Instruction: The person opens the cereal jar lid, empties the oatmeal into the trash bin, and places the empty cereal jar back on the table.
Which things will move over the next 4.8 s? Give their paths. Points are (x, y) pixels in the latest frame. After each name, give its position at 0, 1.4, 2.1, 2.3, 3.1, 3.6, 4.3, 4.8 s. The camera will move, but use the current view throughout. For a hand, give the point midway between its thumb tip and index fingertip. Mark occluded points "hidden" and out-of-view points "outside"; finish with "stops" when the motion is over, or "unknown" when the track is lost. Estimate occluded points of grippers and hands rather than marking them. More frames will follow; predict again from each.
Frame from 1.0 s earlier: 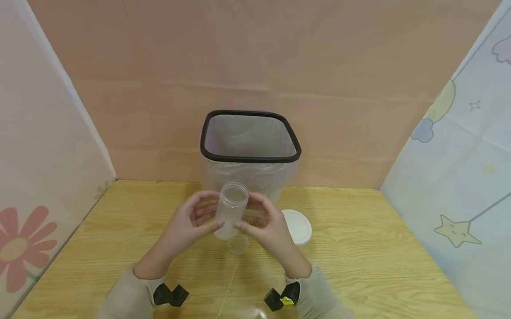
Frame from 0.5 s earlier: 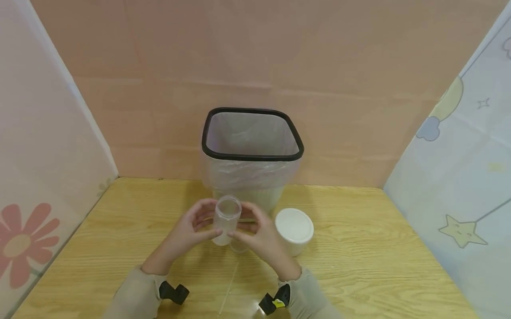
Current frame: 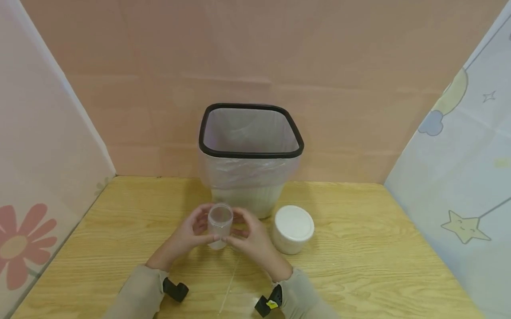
small clear lid: (239, 242) (239, 242) (238, 239) (239, 238) (244, 213) (242, 211) (243, 213) (235, 235)
right hand: (228, 227) (235, 235) (237, 241) (237, 238) (243, 213) (244, 207) (243, 214) (239, 243)

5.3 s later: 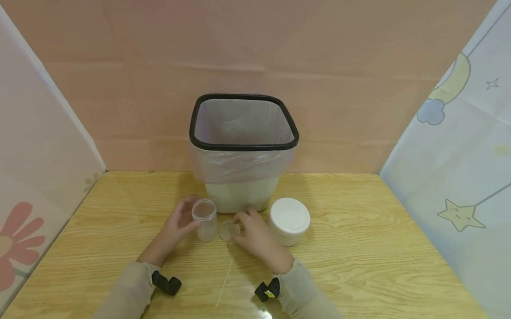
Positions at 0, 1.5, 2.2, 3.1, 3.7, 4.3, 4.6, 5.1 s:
left hand: (200, 211) (273, 222) stops
right hand: (236, 233) (303, 216) stops

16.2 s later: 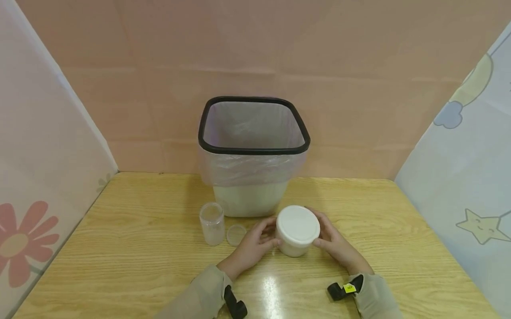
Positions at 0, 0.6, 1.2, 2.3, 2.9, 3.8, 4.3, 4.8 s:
right hand: (314, 225) (313, 227) (313, 223) (315, 222) (314, 222) (317, 219) (323, 213) (310, 237)

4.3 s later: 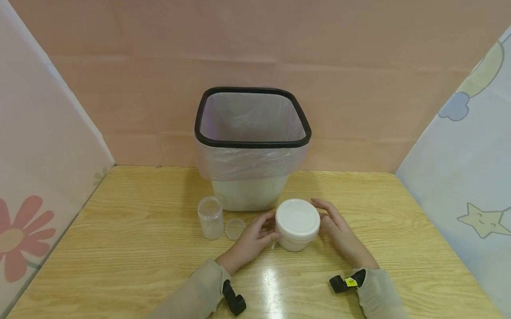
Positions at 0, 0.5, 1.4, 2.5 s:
round white tub lid: (298, 218) (298, 217) (304, 209) (321, 208)
right hand: (323, 208) (310, 232) (317, 215) (343, 203)

